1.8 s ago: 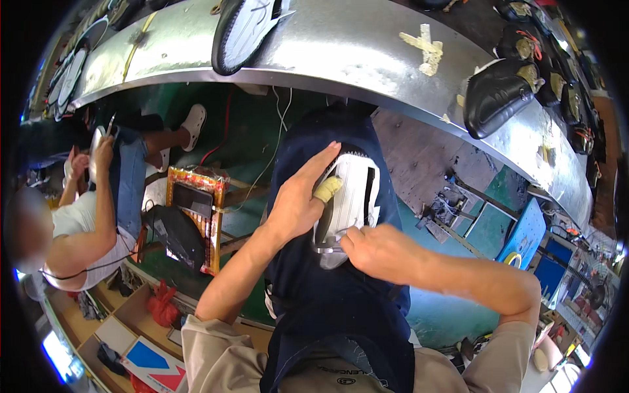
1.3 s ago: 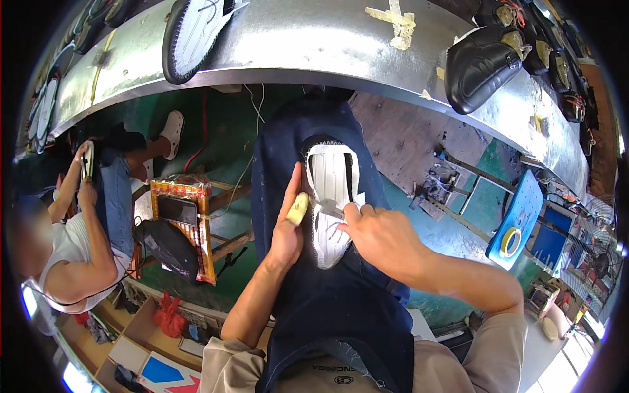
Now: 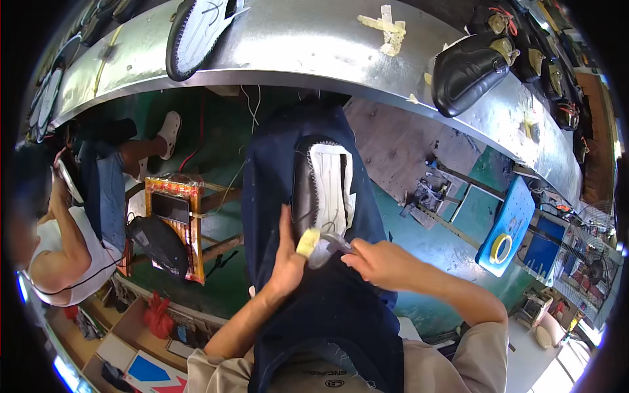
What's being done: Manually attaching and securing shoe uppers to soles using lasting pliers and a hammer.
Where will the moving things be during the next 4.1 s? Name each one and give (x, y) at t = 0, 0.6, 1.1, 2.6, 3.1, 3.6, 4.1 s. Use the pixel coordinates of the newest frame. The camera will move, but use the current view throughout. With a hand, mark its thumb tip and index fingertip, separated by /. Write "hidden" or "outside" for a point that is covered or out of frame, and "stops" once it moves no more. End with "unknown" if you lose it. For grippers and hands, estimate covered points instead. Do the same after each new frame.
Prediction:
metal lasting pliers: (346, 248) (384, 227) (346, 216) (311, 231) (329, 259) (322, 239) (331, 222)
black shoe with white insole: (324, 198) (326, 196) (320, 206) (301, 198) (310, 203) (318, 201) (316, 207)
left hand: (311, 232)/(290, 198) (328, 251)/(299, 204) (277, 170)/(294, 152) (291, 211)/(287, 182) (304, 217)/(284, 181) (329, 248)/(278, 187) (305, 206)/(305, 183)
right hand: (346, 258)/(360, 253) (386, 212)/(370, 228) (354, 226)/(357, 220) (310, 242)/(321, 234) (332, 271)/(348, 258) (327, 250)/(339, 239) (323, 233)/(332, 238)

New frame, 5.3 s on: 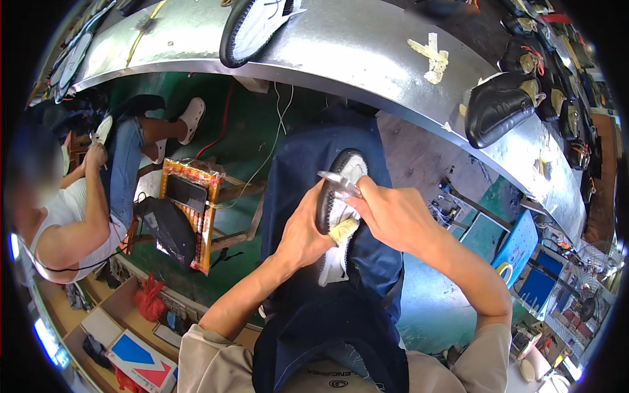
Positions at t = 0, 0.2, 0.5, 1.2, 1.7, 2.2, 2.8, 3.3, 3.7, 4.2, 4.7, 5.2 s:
metal lasting pliers: (352, 190) (355, 200) (393, 187) (409, 74) (409, 74) (409, 74) (409, 74) (409, 74) (409, 74) (409, 74) (409, 74) (403, 77)
black shoe with white insole: (340, 214) (344, 216) (331, 211) (326, 224) (345, 165) outside stops
black shoe with white insole: (499, 108) (499, 108) (499, 108) (499, 108) (499, 108) (499, 108) (509, 101) (347, 207) (382, 220) (382, 247) (342, 215) (342, 212)
left hand: (354, 227)/(330, 179) (352, 224)/(324, 176) (322, 199)/(319, 174) (295, 191)/(345, 203) (316, 186)/(318, 154) (313, 202)/(310, 178) (310, 200)/(319, 184) (334, 169)/(323, 135) (343, 229)/(349, 195) (294, 236)/(318, 243) (357, 196)/(337, 145) (321, 161)/(330, 146)
right hand: (356, 205)/(373, 200) (354, 212)/(371, 205) (392, 193)/(389, 198) (325, 295)/(321, 251) (345, 256)/(355, 197) outside (517, 109)/(521, 110) (390, 182)/(390, 161) (408, 194)/(392, 170) (416, 247)/(382, 197) (390, 166)/(382, 160) (397, 104)/(412, 92)

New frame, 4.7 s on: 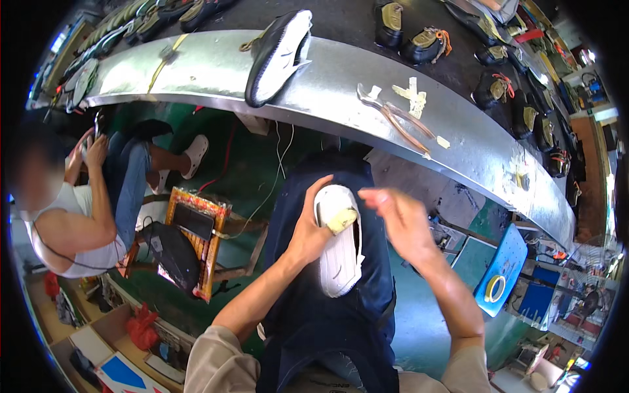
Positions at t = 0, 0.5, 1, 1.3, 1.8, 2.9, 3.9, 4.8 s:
metal lasting pliers: (390, 113) (386, 114) (356, 205) (365, 197) (376, 228) (365, 214) (356, 247) (367, 253)
left hand: (351, 221)/(332, 177) (318, 193)/(325, 179) (339, 210)/(337, 181) (335, 210)/(335, 181) (331, 212)/(335, 187) (335, 211)/(339, 188) (324, 235)/(320, 204) (334, 245)/(316, 197)
right hand: (379, 190)/(372, 187) (382, 139)/(395, 127) (361, 204)/(361, 184) (360, 200)/(362, 188) (369, 236)/(359, 238) (360, 232)/(370, 233) (363, 262)/(371, 259) (360, 265)/(370, 268)

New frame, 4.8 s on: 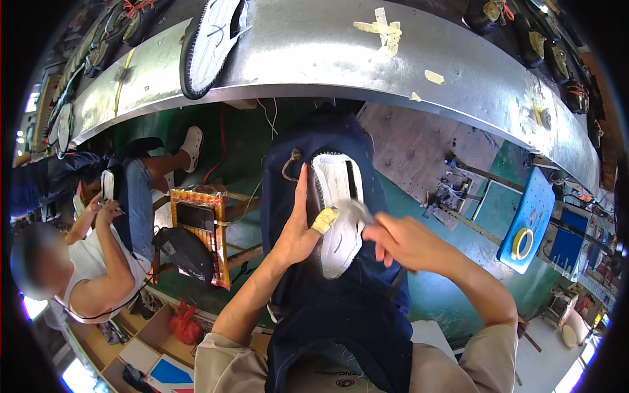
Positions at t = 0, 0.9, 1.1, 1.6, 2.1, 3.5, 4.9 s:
metal lasting pliers: (368, 220) (400, 248) (406, 182) (365, 199) (338, 224) (366, 249) (349, 186)
black shoe with white insole: (336, 214) (358, 201) (350, 217) (344, 209) (335, 205) (322, 208) (322, 212)
left hand: (332, 214)/(303, 166) (343, 245)/(318, 203) (310, 193)/(314, 172) (316, 190)/(327, 168) (309, 199)/(314, 178) (334, 247)/(289, 195) (328, 207)/(315, 180)
right hand: (362, 234)/(376, 234) (398, 219)/(381, 230) (388, 201)/(383, 187) (358, 220)/(366, 220) (348, 240)/(353, 229) (366, 266)/(378, 266) (345, 208)/(357, 201)

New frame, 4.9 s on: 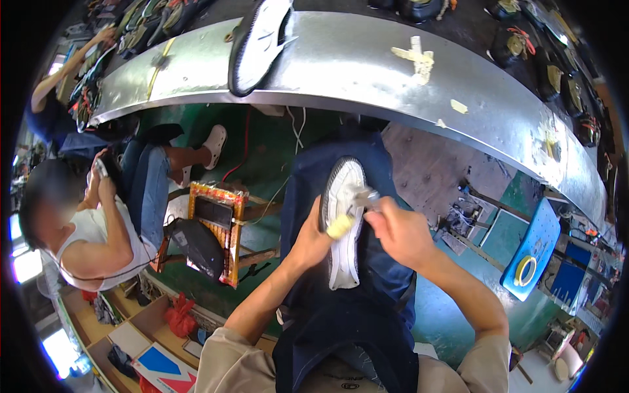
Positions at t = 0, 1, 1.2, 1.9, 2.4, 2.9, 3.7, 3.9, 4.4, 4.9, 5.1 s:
metal lasting pliers: (371, 201) (364, 243) (380, 219) (502, 68) (439, 176) (406, 241) (367, 219) (428, 190) (406, 189) (372, 209) (372, 210)
black shoe with white insole: (344, 222) (335, 216) (341, 214) (485, 28) (476, 10) stops
black shoe with white insole: (260, 42) (260, 42) (260, 42) (260, 42) (245, 114) (349, 215) (345, 220) (346, 222) stops
left hand: (349, 219)/(338, 192) (310, 197)/(350, 199) (314, 198)/(349, 203) (253, 103)/(208, 89) (163, 166)/(174, 127) (317, 188)/(331, 187) (327, 187)/(334, 154) (324, 195)/(333, 161) (334, 197)/(341, 165) (337, 193)/(345, 165) (341, 192)/(352, 165)
right hand: (366, 221)/(377, 216) (343, 247)/(352, 231) (359, 232)/(362, 226) (487, 48)/(483, 64) (423, 177)/(416, 167) (380, 249)/(384, 246) (368, 225)/(357, 220) (408, 198)/(400, 193) (398, 205)/(387, 199) (366, 223)/(367, 219) (368, 231)/(374, 223)

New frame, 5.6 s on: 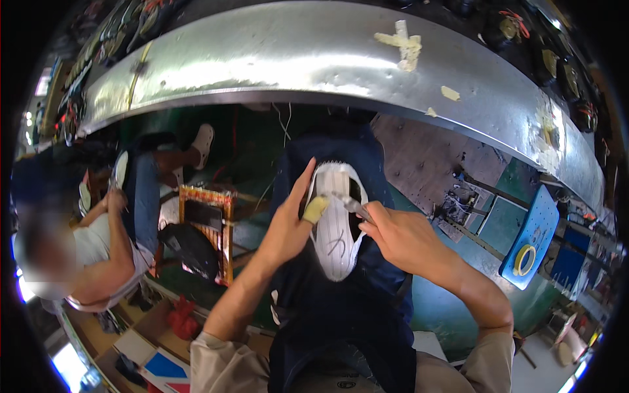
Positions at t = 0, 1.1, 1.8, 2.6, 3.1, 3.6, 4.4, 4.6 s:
metal lasting pliers: (358, 208) (355, 250) (353, 205) (384, 214) (377, 239) (342, 225) (357, 251) (359, 278)
black shoe with white insole: (335, 220) (344, 205) (337, 211) (335, 209) (336, 216) (336, 215) (331, 217) (329, 218)
left hand: (319, 204)/(313, 162) (339, 226)/(330, 216) (314, 206)/(310, 177) (340, 214)/(306, 164) (299, 193)/(318, 189) (311, 206)/(311, 182) (331, 230)/(303, 197) (338, 238)/(296, 200)
right hand: (362, 225)/(370, 219) (356, 265)/(369, 256) (353, 220)/(367, 213) (381, 207)/(377, 225) (372, 241)/(367, 246) (355, 234)/(365, 228) (362, 266)/(378, 261) (365, 287)/(383, 274)

